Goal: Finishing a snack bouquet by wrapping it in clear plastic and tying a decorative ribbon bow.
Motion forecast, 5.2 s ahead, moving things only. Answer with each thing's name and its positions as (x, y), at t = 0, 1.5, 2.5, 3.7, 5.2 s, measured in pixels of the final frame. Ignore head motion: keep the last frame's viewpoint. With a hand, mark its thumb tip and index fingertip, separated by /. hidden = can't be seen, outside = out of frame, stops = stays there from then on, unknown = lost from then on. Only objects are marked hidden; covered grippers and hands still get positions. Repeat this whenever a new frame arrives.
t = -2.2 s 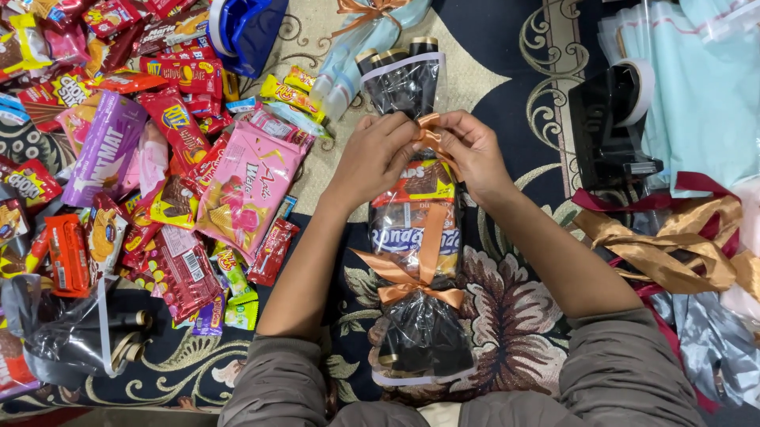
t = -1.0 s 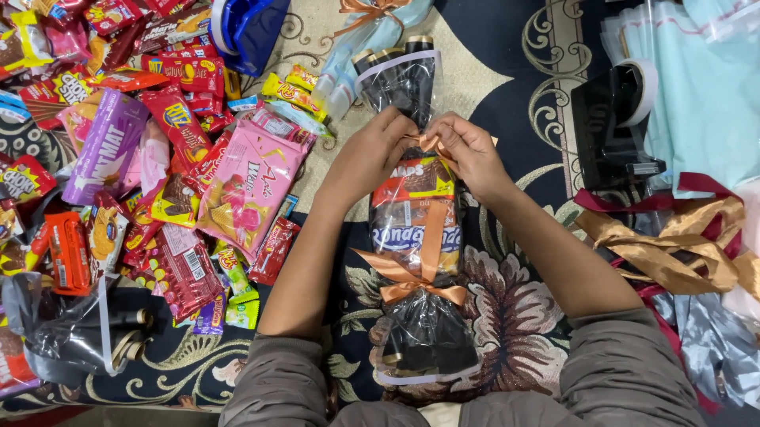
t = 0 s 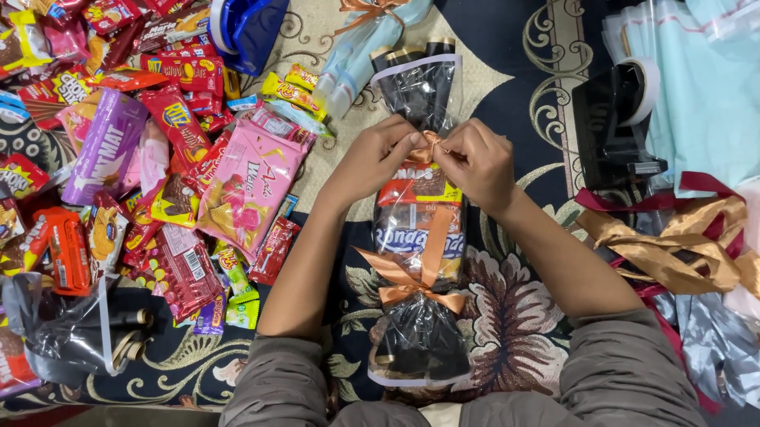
left hand: (417, 133)/(423, 148) (377, 135)/(368, 149) (410, 203)/(430, 160) (405, 220)/(400, 207) (398, 143)/(386, 136)
right hand: (439, 138)/(445, 147) (458, 138)/(468, 136) (437, 226)/(439, 221) (436, 135)/(464, 120) (439, 154)/(450, 146)

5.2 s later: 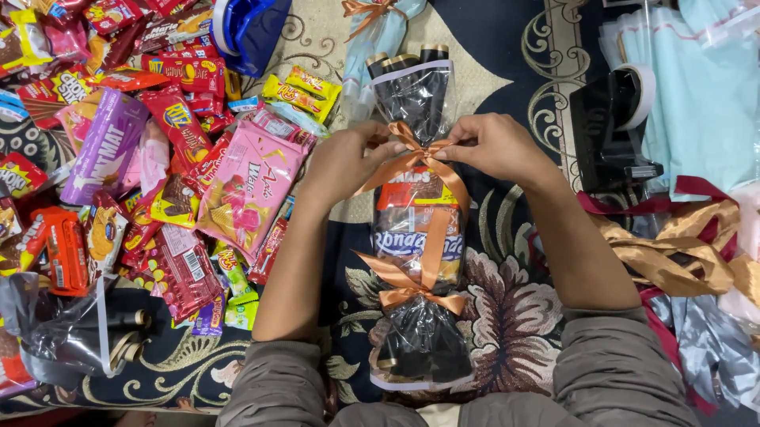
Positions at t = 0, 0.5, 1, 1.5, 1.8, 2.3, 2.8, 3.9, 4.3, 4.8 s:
orange satin ribbon: (423, 152) (424, 150) (423, 151) (419, 150) (405, 149) (410, 150) (422, 153) stops
left hand: (399, 145)/(387, 138) (408, 150)/(398, 145) (391, 159)/(389, 142) (399, 143)/(381, 124) (398, 140)/(390, 129) (396, 141)/(391, 136) (415, 164)/(385, 131) (414, 158)/(404, 143) (412, 145)/(402, 149) (395, 141)/(386, 147)
right hand: (440, 157)/(451, 149) (443, 143)/(448, 133) (450, 143)/(461, 129) (448, 133)/(456, 116) (415, 157)/(414, 157) (417, 191)/(417, 192) (448, 173)/(454, 154) (454, 150)/(467, 152) (441, 150)/(447, 145) (464, 148)/(460, 154)

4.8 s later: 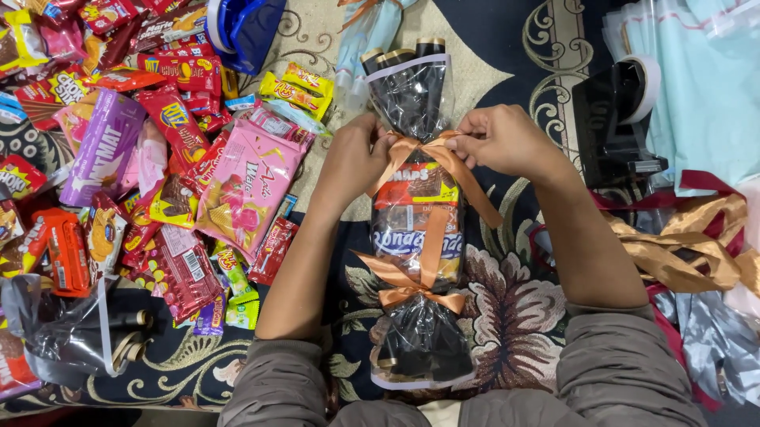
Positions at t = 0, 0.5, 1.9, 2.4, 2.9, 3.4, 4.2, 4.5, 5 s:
left hand: (394, 138)/(384, 144) (395, 158)/(384, 133) (412, 157)/(391, 146) (411, 167)/(393, 146) (417, 171)/(391, 145) (404, 138)/(393, 159) (398, 150)/(376, 142) (396, 164)/(380, 148) (362, 222)/(362, 177)
right hand: (463, 144)/(459, 150) (457, 138)/(460, 134) (440, 178)/(429, 184) (437, 140)/(441, 133) (425, 124)/(435, 112) (424, 148)/(432, 112) (431, 130)/(444, 112) (425, 153)/(426, 147) (473, 209)/(458, 169)

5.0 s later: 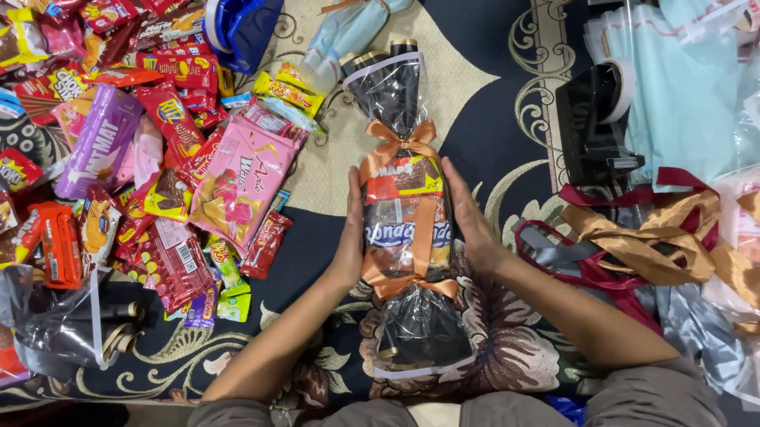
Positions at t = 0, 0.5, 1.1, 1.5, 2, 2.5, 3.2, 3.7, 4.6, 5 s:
snack bouquet in clear plastic wrap: (407, 213) (409, 210) (408, 210) (408, 210) (410, 206) (414, 173) (434, 161) (456, 145) stops
left hand: (353, 212)/(353, 171) (354, 215)/(359, 166) (359, 223)/(361, 174) (351, 233)/(354, 183) (346, 228)/(355, 178) (353, 146)/(360, 128) (346, 190)/(352, 177) (384, 274)/(389, 196) (378, 238)/(398, 208) (370, 243)/(388, 207)
right hand: (460, 201)/(446, 164) (457, 209)/(450, 164) (449, 216)/(449, 171) (459, 219)/(456, 173) (465, 210)/(459, 168) (485, 161)/(487, 146) (426, 226)/(421, 202) (404, 265)/(420, 247) (428, 250)/(428, 261) (406, 248)/(403, 241)

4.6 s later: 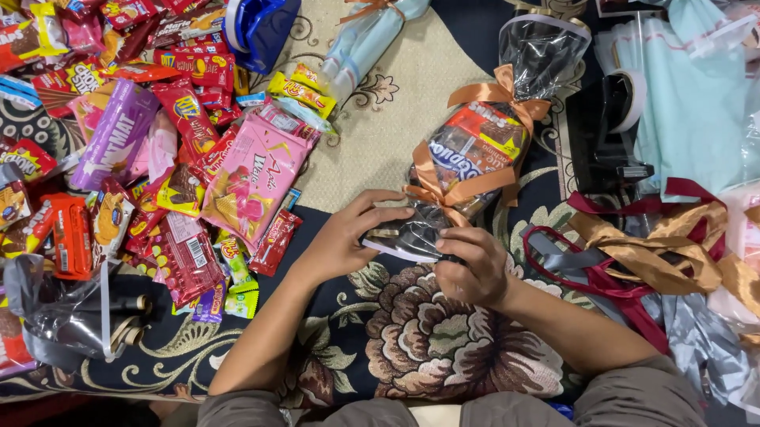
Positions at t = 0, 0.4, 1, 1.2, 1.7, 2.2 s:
left hand: (390, 240)/(412, 210) (383, 245)/(402, 209) (378, 223)/(391, 203) (375, 218)/(387, 198) (382, 220)/(389, 207) (379, 224)/(387, 206)
right hand: (439, 253)/(439, 264) (419, 250)/(416, 243) (424, 264)/(418, 252) (416, 267)/(410, 259) (413, 266)/(409, 253) (414, 270)/(410, 249)

